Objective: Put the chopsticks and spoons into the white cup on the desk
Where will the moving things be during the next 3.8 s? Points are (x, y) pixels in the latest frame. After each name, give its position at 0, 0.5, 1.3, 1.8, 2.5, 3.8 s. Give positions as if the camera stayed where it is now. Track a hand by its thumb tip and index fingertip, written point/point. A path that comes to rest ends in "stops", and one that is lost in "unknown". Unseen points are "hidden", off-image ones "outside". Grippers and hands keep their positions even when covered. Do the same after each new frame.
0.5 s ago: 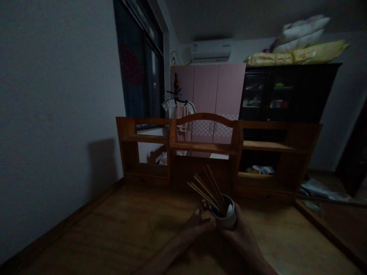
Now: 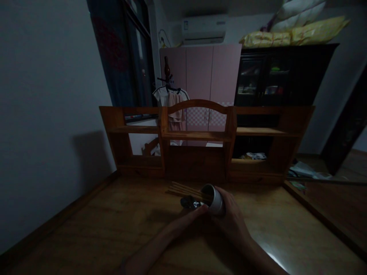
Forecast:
bunch of chopsticks and spoons: (192, 196) (188, 197) (183, 197) (181, 195) hidden (189, 205)
right hand: (214, 211)/(216, 189) (219, 207)/(217, 185) (218, 212)/(215, 187) (222, 209)/(217, 186) stops

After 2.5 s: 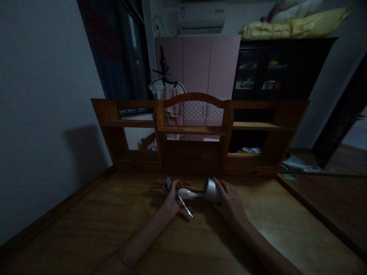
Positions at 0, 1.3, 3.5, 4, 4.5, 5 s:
white cup: (212, 190) (211, 190) (222, 185) stops
bunch of chopsticks and spoons: hidden (186, 196) hidden hidden (129, 213) (129, 213)
right hand: (220, 200)/(214, 179) (218, 200)/(215, 178) (223, 195)/(228, 177) stops

